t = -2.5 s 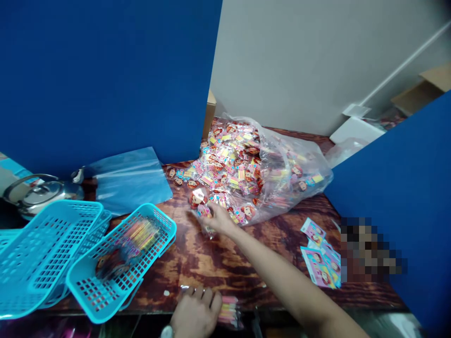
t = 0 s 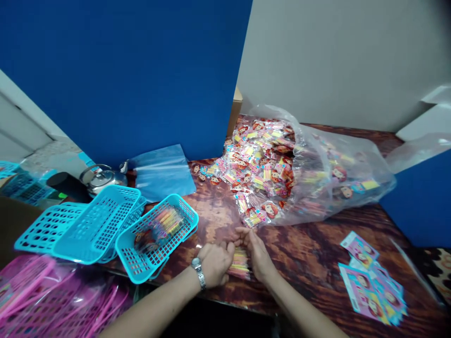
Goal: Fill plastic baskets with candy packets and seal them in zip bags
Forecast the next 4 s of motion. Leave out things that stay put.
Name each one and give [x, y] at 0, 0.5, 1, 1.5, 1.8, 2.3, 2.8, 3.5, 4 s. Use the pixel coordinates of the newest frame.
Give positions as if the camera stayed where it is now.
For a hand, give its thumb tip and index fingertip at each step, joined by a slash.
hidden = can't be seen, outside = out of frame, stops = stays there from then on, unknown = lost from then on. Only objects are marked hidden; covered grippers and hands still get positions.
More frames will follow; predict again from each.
stack of cartoon candy packets: [233, 260] [159, 232] [162, 234] [166, 228] [164, 226] [165, 223] [165, 222] [166, 229] [166, 229]
left hand: [224, 276]/[230, 253] [173, 235]/[173, 219] [174, 233]/[176, 230] [179, 238]/[171, 220] [179, 237]/[176, 211] [180, 236]/[185, 217] [176, 241]/[180, 221] [187, 261]/[198, 238] [232, 260]/[245, 252]
right hand: [251, 230]/[237, 230] [199, 226]/[192, 219] [199, 222]/[193, 209] [193, 235]/[186, 225] [193, 235]/[186, 227] [194, 234]/[186, 227] [194, 236]/[187, 229] [248, 217]/[250, 203] [262, 188]/[261, 171]

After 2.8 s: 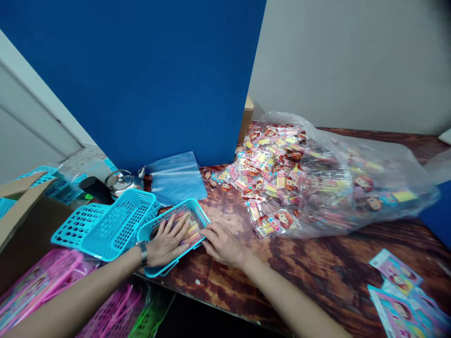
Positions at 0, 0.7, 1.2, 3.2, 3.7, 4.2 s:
left hand: [189, 246]/[193, 226] [200, 266]/[211, 243] [244, 271]/[258, 263] [247, 281]/[255, 262] [246, 278]/[255, 262] [231, 275]/[248, 268]
right hand: [206, 241]/[200, 234] [261, 226]/[263, 212] [276, 196]/[275, 178] unknown

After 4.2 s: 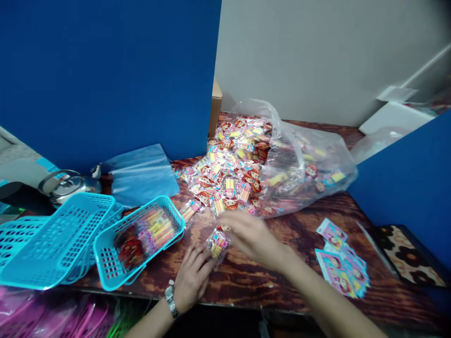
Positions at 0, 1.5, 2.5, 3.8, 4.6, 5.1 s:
stack of cartoon candy packets: hidden [219, 242] [211, 256] hidden hidden hidden
handful of candy packets: hidden hidden hidden [254, 181] [225, 194] [230, 222]
left hand: [203, 268]/[219, 257] [209, 264]/[213, 248] [202, 275]/[210, 264] [202, 263]/[209, 254] [203, 261]/[209, 253] [216, 230]/[208, 219]

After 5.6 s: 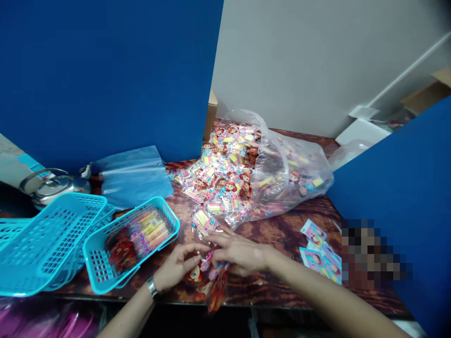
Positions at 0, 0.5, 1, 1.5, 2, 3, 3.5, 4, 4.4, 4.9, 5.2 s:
stack of cartoon candy packets: [208, 277] [204, 266] [205, 272] [206, 270] [202, 278] [203, 277] [202, 275] [203, 281] stops
small bunch of candy packets: hidden hidden hidden hidden hidden hidden hidden hidden hidden [213, 218] [201, 236]
left hand: [204, 257]/[209, 250] [202, 271]/[206, 244] [199, 265]/[208, 245] [198, 271]/[204, 270] [197, 280]/[202, 278] [199, 284]/[205, 278] [199, 282]/[204, 278] [198, 286]/[204, 279] [200, 287]/[206, 279] stops
right hand: [229, 271]/[216, 268] [219, 273]/[206, 248] [218, 278]/[210, 249] [213, 233]/[213, 212] [215, 239]/[210, 241] [216, 221]/[206, 206] [206, 228]/[203, 219] [218, 244]/[212, 245] [209, 248]/[209, 233] [218, 232]/[217, 225] [214, 257]/[206, 248]

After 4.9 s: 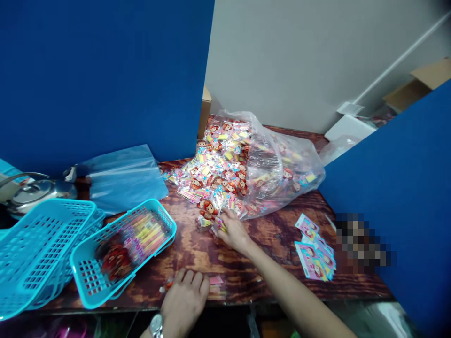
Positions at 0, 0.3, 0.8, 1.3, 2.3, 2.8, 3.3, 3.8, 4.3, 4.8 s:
stack of cartoon candy packets: [203, 284] [205, 283] [207, 285] [205, 282] [202, 269] [205, 275] [209, 274] [207, 269] [203, 258] [148, 232]
small bunch of candy packets: [210, 218] [199, 238] [199, 237] [210, 226] stops
left hand: [200, 291]/[206, 280] [201, 290]/[207, 279] [204, 290]/[208, 280] [203, 287]/[208, 279] [205, 286]/[205, 283] [206, 291]/[206, 284] [202, 282]/[209, 269] [201, 272]/[209, 252] [210, 264]/[197, 235] [155, 258]/[140, 233]
right hand: [215, 232]/[214, 225] [212, 258]/[203, 250] [193, 235]/[191, 224] unknown

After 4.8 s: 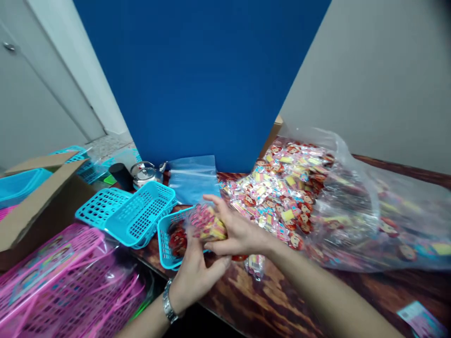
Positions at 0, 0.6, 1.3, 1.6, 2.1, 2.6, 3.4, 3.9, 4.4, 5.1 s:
stack of cartoon candy packets: [210, 228] [187, 229] [184, 226] [182, 227] [187, 221] stops
small bunch of candy packets: [254, 266] [254, 266] [254, 266] [254, 266] [254, 266] [254, 266] [250, 254] [258, 259] [244, 254] [248, 282]
left hand: [217, 253]/[209, 226] [166, 264]/[172, 251] [181, 255]/[178, 235] [188, 254]/[188, 234] [191, 260]/[197, 251] [193, 265]/[198, 255] [249, 300]/[254, 276] [237, 285]/[243, 264] [232, 274]/[232, 251] [241, 288]/[237, 255]
right hand: [211, 245]/[204, 197] [186, 240]/[159, 215] [177, 234]/[171, 221] [179, 232]/[171, 220] [268, 221]/[256, 209] [273, 231]/[268, 227] [264, 252]/[261, 251] [270, 272]/[267, 270] [251, 262]/[245, 250] [260, 294]/[255, 273]

